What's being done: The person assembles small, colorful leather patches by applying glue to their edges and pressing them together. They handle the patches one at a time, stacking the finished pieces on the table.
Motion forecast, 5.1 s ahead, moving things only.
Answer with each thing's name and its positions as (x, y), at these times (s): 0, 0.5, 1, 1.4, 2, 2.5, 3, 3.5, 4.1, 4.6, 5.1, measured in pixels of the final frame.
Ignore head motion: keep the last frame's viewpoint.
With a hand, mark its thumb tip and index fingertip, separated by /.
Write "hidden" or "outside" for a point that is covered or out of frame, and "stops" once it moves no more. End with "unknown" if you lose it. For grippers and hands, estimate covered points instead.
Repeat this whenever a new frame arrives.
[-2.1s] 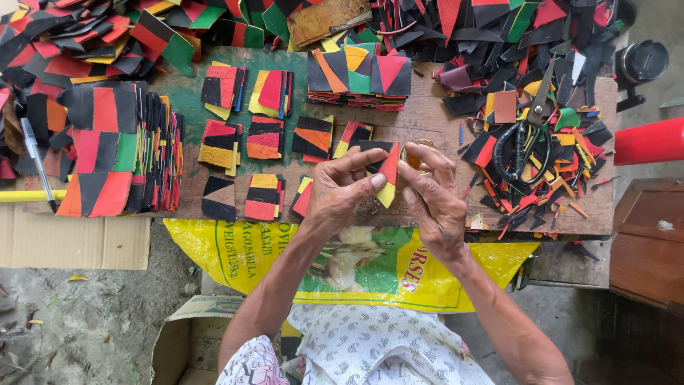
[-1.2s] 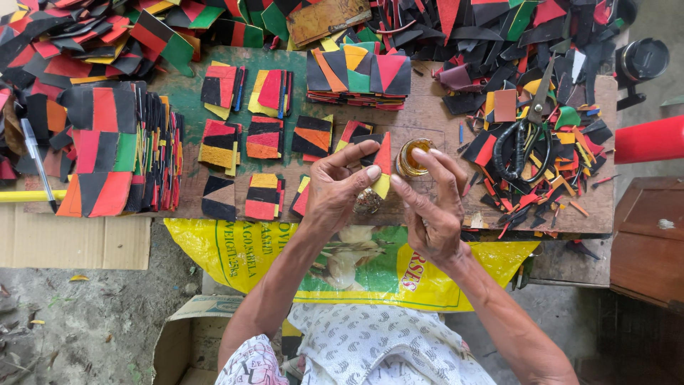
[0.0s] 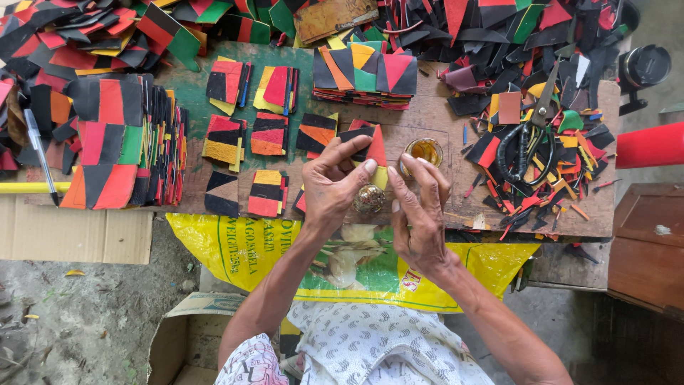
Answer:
black, red and yellow leather patch: (372, 155) (254, 166) (221, 196) stops
black leather patch with red triangle: (397, 74) (397, 74) (397, 74) (397, 74) (397, 74) (405, 77) (407, 82) (375, 144) (392, 166) (390, 163) (384, 156)
left hand: (374, 166)/(368, 140) (259, 174)/(249, 157) (225, 197)/(221, 186) (226, 202)/(220, 191) (365, 116)/(360, 87) (394, 98)/(394, 56) (399, 85)/(395, 53) (359, 139)/(378, 129) (390, 176)/(391, 157) (391, 173)/(394, 149) (386, 163)/(386, 140)
right hand: (402, 202)/(389, 172) (434, 188)/(420, 168) (442, 182)/(429, 158) (451, 188)/(424, 164) (455, 183)/(439, 173) (455, 182)/(436, 174) (455, 179)/(438, 175) (457, 177)/(439, 171) (416, 181)/(421, 145) (412, 189)/(416, 148) (402, 201)/(404, 170)

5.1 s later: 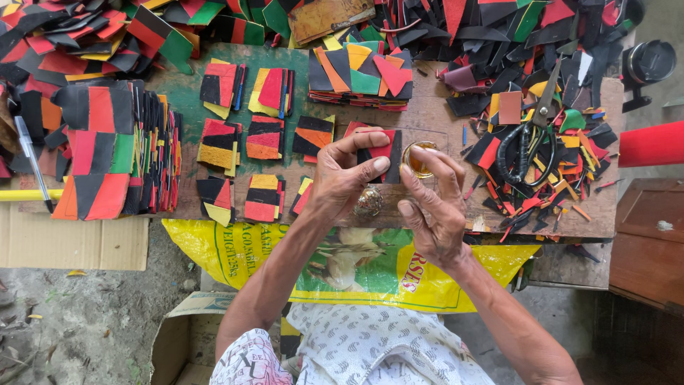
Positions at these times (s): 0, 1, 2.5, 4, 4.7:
black leather patch with red triangle: (381, 156) (340, 164) (211, 201) stops
glue-crusted jar lid: (367, 202) (367, 202) (367, 202) (367, 202) (396, 226)
left hand: (383, 163)/(382, 140) (353, 170)/(343, 151) (217, 208)/(219, 197) (314, 198)/(310, 174) (381, 240)/(396, 204)
right hand: (399, 202)/(400, 171) (374, 218)/(372, 176) (401, 92)/(410, 45) (361, 224)/(381, 180) (401, 241)/(400, 207)

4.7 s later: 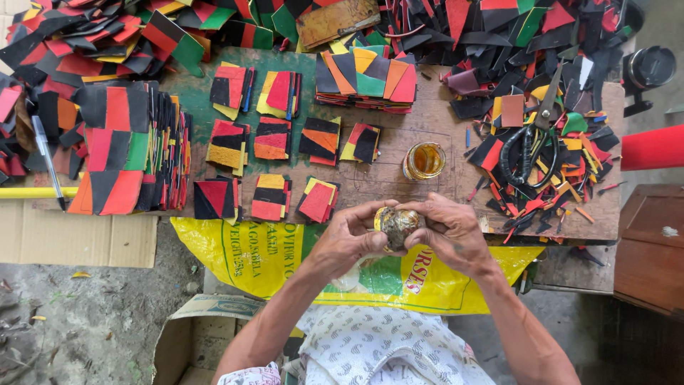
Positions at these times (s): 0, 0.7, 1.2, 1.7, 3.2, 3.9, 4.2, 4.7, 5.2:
glue-crusted jar lid: (399, 227) (412, 202) (419, 197) (402, 190) (397, 195) (392, 193) (387, 186) (402, 202) (378, 148)
left hand: (381, 240)/(398, 204) (413, 223)/(395, 184) (398, 197)/(415, 187) (373, 186)/(407, 184) (378, 179)/(401, 185) (366, 178)/(398, 179) (367, 168)/(404, 180) (388, 193)/(394, 195) (396, 163)/(369, 134)
right hand: (402, 241)/(402, 207) (425, 215)/(437, 190) (428, 223)/(430, 195) (410, 213)/(420, 193) (420, 225)/(418, 207) (419, 225)/(415, 204) (429, 215)/(421, 187) (430, 232)/(424, 201) (446, 193)/(485, 139)

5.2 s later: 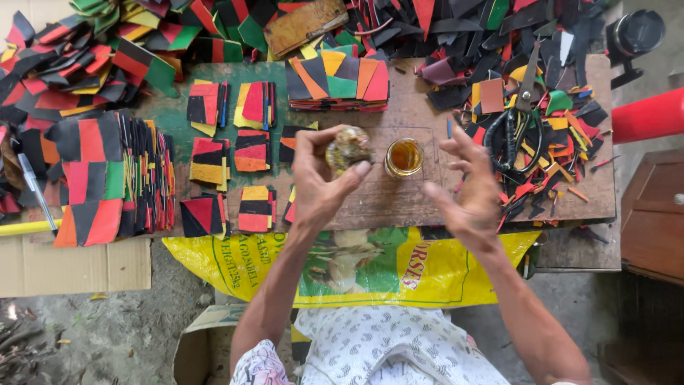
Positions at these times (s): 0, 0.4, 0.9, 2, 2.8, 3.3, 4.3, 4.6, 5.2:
glue-crusted jar lid: (348, 151) (407, 154) (410, 148) (407, 150) (435, 117) (437, 124) (441, 115) stops
small glass glue jar: (404, 158) (407, 162) (409, 157) (406, 159) (430, 126) (432, 133) (433, 124) stops
left hand: (366, 165)/(339, 138) (415, 173)/(390, 148) (425, 167)/(406, 129) (416, 173)/(403, 136) (458, 136)/(419, 101) (461, 138)/(423, 97) (315, 166)/(302, 136) (320, 143)/(316, 115) (325, 147)/(325, 118)
right hand: (424, 190)/(458, 133) (411, 173)/(442, 118) (410, 163)/(446, 107) (394, 181)/(435, 108) (443, 137)/(453, 116) (433, 182)/(453, 162) (366, 165)/(361, 141) (345, 166)/(344, 125) (358, 151)/(351, 123)

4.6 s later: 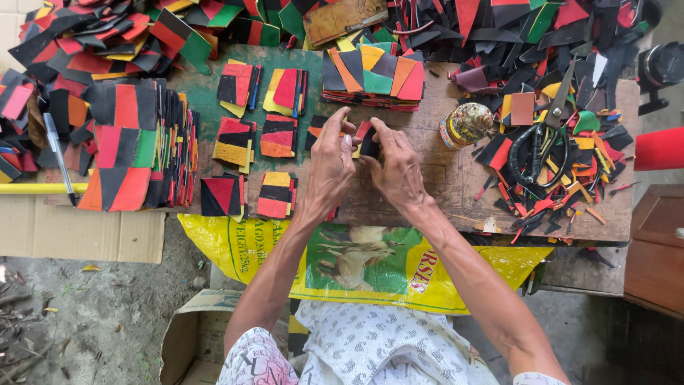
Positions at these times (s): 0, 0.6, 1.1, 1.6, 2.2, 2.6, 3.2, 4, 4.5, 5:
small black leather piece: (371, 142) (377, 138) (419, 168) (389, 181) (388, 182) (389, 183) (406, 182) (412, 179) (406, 176) (407, 174)
red leather patch with orange strip: hidden (373, 138) (373, 138) (373, 138) (373, 138) (377, 137) (376, 138) (383, 174) stops
left hand: (348, 133)/(348, 105) (350, 139)/(354, 109) (368, 158)/(380, 138) (368, 151)/(379, 137) (358, 130)/(368, 107) (377, 134)/(386, 116) (367, 127)/(373, 110) (386, 178)/(384, 163) (395, 184)/(386, 167) (384, 178)/(384, 161)
right hand: (368, 160)/(375, 119) (383, 146)/(381, 117) (415, 179)/(428, 149) (397, 195)/(401, 145) (398, 196)/(404, 123) (398, 195)/(408, 119) (406, 192)/(421, 145) (414, 188)/(417, 164) (411, 189)/(426, 171) (413, 186)/(408, 163)

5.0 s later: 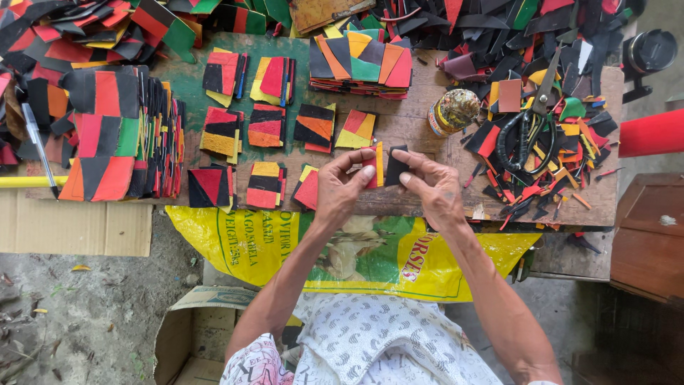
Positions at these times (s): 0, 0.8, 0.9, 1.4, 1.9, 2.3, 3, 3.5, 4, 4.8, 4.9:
small black leather piece: (397, 166) (396, 165) (396, 165) (395, 166) (395, 167) (395, 169) (392, 178) (391, 181) (391, 183) (390, 189) (391, 188)
red leather patch with orange strip: (373, 166) (375, 167) (376, 167) (374, 167) (374, 168) (376, 169) (375, 174) (374, 179) (372, 181) (370, 189) (370, 188)
left hand: (373, 171)/(373, 153) (375, 179)/(375, 153) (375, 179)/(375, 153) (376, 179)/(374, 153) (377, 181)/(375, 153) (379, 176)/(375, 155) (383, 182)/(377, 164) (376, 175)/(374, 159) (375, 174)/(370, 156) (375, 173)/(370, 167) (375, 173)/(371, 168)
right hand: (403, 178)/(397, 155) (400, 183)/(394, 153) (399, 182)/(394, 153) (396, 185)/(392, 154) (392, 188)/(392, 155) (392, 185)/(393, 158) (400, 171)/(397, 158) (396, 173)/(399, 161) (395, 174)/(398, 162) stops

